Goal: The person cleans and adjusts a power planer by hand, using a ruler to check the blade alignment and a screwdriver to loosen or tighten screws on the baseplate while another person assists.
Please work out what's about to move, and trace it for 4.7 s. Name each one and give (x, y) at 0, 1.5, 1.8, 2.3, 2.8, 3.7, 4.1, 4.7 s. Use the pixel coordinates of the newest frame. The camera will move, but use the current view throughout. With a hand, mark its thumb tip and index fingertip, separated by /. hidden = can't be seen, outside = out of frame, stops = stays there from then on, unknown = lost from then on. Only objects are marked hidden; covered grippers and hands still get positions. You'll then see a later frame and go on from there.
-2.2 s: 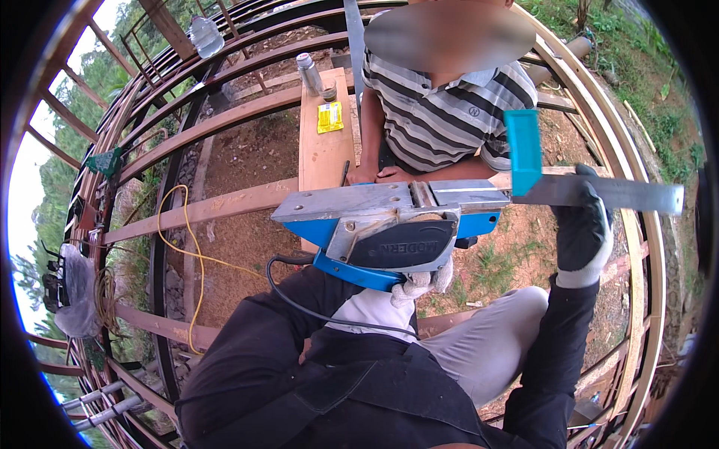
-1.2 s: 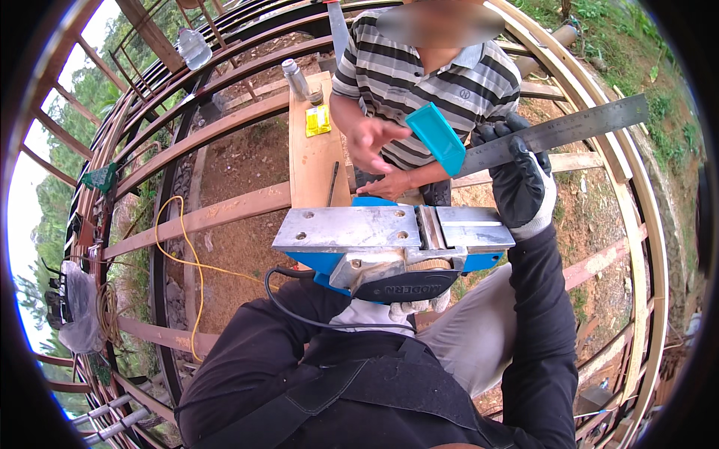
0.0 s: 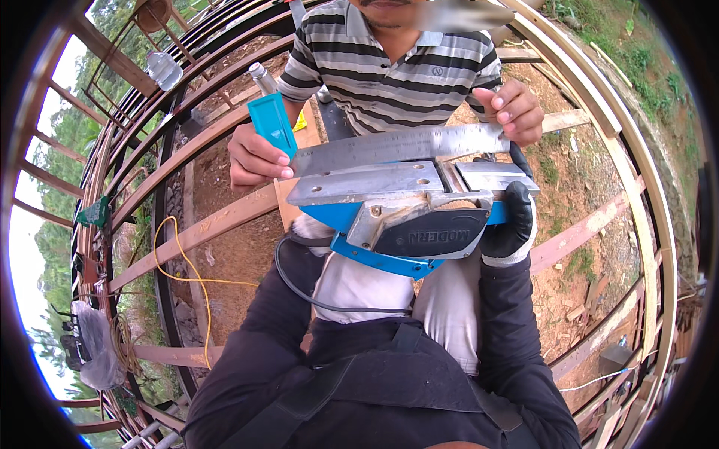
blue and silver electric planer: (407, 216) (416, 228) (416, 224) (417, 223) (418, 224) (424, 227) (425, 233) (420, 222)
steel try square ruler with teal handle: (376, 147) (376, 147) (376, 147) (376, 147) (376, 147) (414, 167) (417, 171) (422, 157)
left hand: (340, 161)/(366, 157) (302, 186)/(310, 168) (311, 192)/(315, 171) (305, 183)/(306, 174) (366, 199)/(352, 166) (397, 190)/(400, 159) (396, 196)/(395, 165) (391, 186)/(397, 161)
right hand: (512, 181)/(504, 150) (516, 195)/(510, 187) (518, 187)/(516, 170) (528, 174)/(519, 154) (513, 177)/(505, 159) (508, 183)/(501, 167) (521, 189)/(504, 175) (488, 196)/(517, 163)

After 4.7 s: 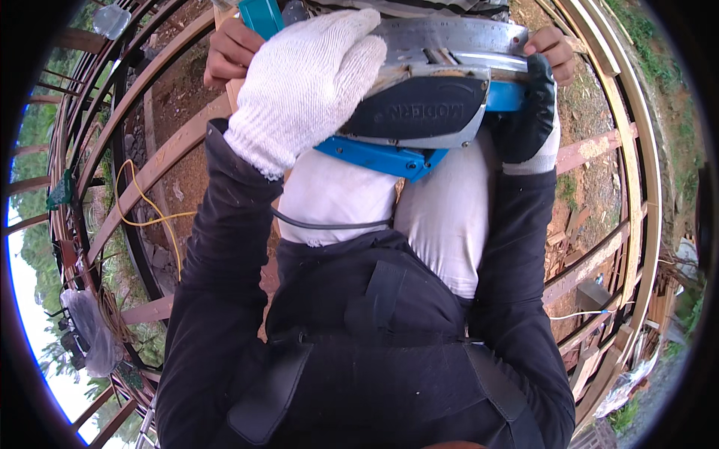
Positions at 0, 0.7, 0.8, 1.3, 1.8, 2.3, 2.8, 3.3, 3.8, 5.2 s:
blue and silver electric planer: (404, 107) (407, 110) (408, 111) (416, 108) (412, 109) (405, 111) (403, 103) (412, 113) (425, 114) (400, 122)
steel try square ruler with teal handle: (404, 34) (374, 31) (365, 33) (361, 26) (265, 13) (261, 20) (415, 23) (419, 37) (416, 42) (395, 12)
left hand: (364, 54)/(373, 23) (347, 64)/(358, 37) (342, 61)/(353, 35) (356, 49)/(355, 13) (348, 47)/(362, 21) (373, 47)/(379, 19) (404, 15)/(395, 16) (400, 28)/(393, 16) (390, 28)/(376, 34) (380, 19)/(373, 4)
right hand: (488, 87)/(528, 53) (511, 73)/(504, 50) (517, 65)/(501, 47) (510, 75)/(505, 48) (531, 74)/(522, 45) (540, 79)/(526, 53) (533, 72)/(529, 48) (543, 80)/(532, 58) (558, 71)/(547, 48) (540, 116)/(527, 69)

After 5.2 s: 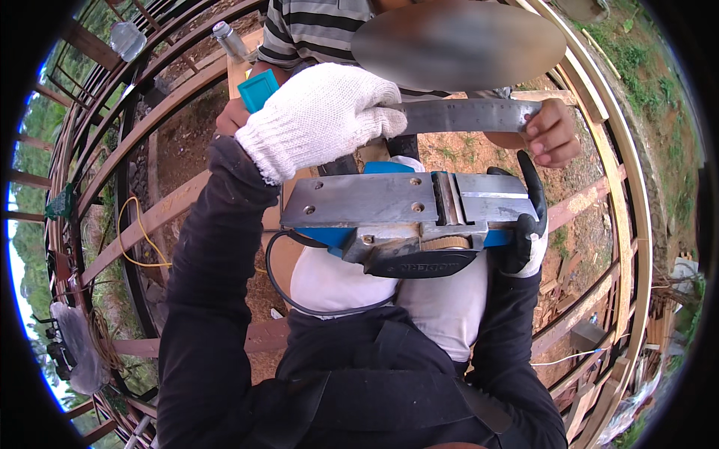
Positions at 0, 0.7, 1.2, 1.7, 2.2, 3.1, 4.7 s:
blue and silver electric planer: (407, 219) (432, 260) (440, 269) (438, 264) (409, 270) (384, 256) (376, 274)
steel try square ruler with teal handle: (410, 118) (361, 126) stops
left hand: (397, 129)/(391, 108) (412, 270)/(439, 234) (430, 277)/(460, 241) (434, 257)/(444, 233) (416, 288)/(440, 251) (385, 226)/(393, 205) (407, 228)/(391, 220)
right hand: (527, 221)/(520, 161) (515, 288)/(540, 190) (517, 284)/(535, 189) (515, 284)/(531, 185) (479, 297)/(508, 198) (424, 255)/(424, 174) (420, 250)/(412, 188)

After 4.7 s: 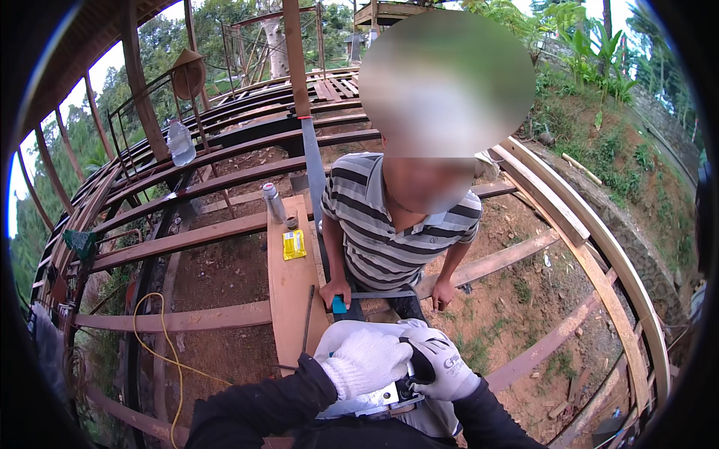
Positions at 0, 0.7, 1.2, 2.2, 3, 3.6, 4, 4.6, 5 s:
blue and silver electric planer: (380, 396) (382, 396) (380, 397) (379, 401) (378, 374) (380, 384) (401, 391) (403, 397) (394, 383)
black T-handle socket wrench: (308, 321) (308, 321) (308, 321) (306, 322) (241, 324) (329, 331) (398, 338) (505, 283) (530, 305)
left hand: (402, 365)/(391, 361) (413, 375)/(409, 366) (415, 376)/(409, 366) (307, 338)/(298, 335) (230, 319)/(244, 304) (364, 324)/(375, 309) (405, 338)/(416, 344) (409, 404)/(413, 359) (402, 406)/(405, 352)
right hand: (412, 382)/(406, 340) (428, 411)/(429, 360) (432, 410)/(431, 362) (452, 425)/(456, 374) (439, 405)/(435, 353) (439, 408)/(435, 357) (447, 365)/(451, 336) (499, 328)/(491, 306) (533, 300)/(519, 282)

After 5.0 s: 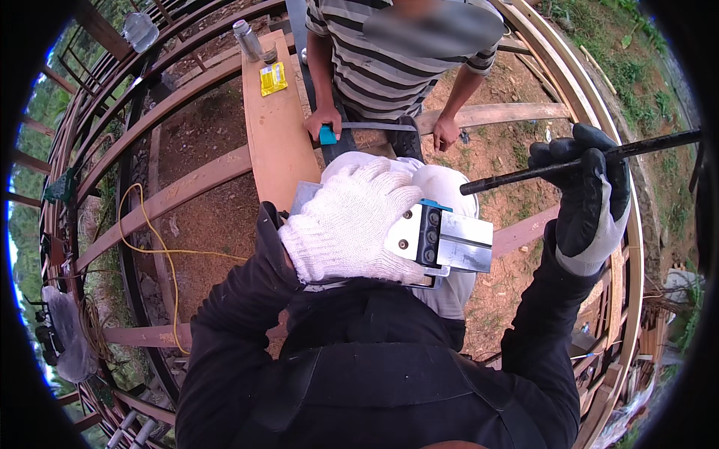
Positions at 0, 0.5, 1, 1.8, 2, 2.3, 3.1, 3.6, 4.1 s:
blue and silver electric planer: (404, 238) (403, 245) (400, 243) (400, 239) (412, 235) (411, 258) (405, 252) (397, 259) (402, 247)
black T-handle socket wrench: (579, 164) (548, 168) (547, 170) (544, 167) (553, 162) (542, 171) (544, 166) (535, 154) (548, 180)
left hand: (412, 272)/(416, 194) (410, 282)/(423, 202) (414, 285)/(426, 201) (410, 276)/(423, 201) (426, 256)/(428, 198) (448, 227)/(442, 213) (450, 222)/(438, 208) (441, 222)/(440, 205) (411, 231)/(419, 210)
right hand: (599, 156)/(579, 126) (538, 172)/(525, 150) (538, 176)/(527, 155) (535, 174)/(523, 149) (528, 177)/(516, 153) (528, 186)/(527, 140) (655, 97)/(616, 61) (496, 179)/(481, 169) (532, 179)/(509, 172)

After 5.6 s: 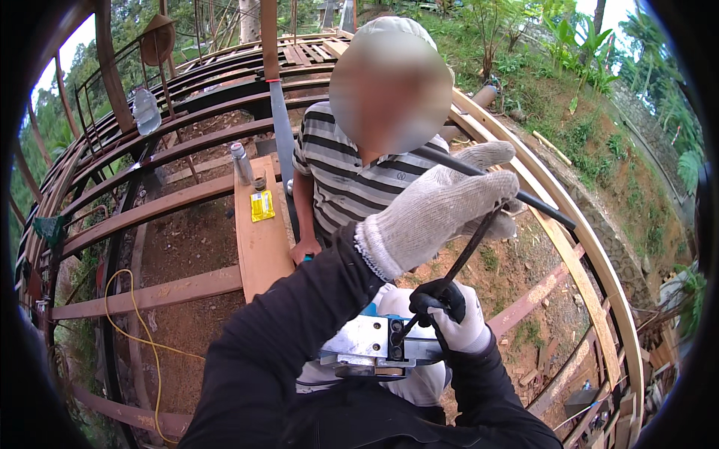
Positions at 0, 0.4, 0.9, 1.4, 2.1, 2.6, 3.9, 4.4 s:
black T-handle socket wrench: (458, 265) (443, 268) (482, 237) (474, 276) (470, 270) (465, 264) (447, 274) (437, 274)
left hand: (499, 194)/(506, 161) (516, 177)/(524, 177) (501, 235)/(496, 166) (386, 378)/(390, 331) (380, 363)/(388, 320) (380, 356)/(387, 314) (518, 167)/(526, 165) (510, 170)/(513, 163)
right hand: (429, 310)/(417, 298) (418, 309)/(408, 292) (424, 317)/(421, 302) (432, 317)/(420, 308) (442, 295)/(435, 288) (431, 294)/(424, 287) (413, 311)/(413, 300) (412, 306)/(408, 289)

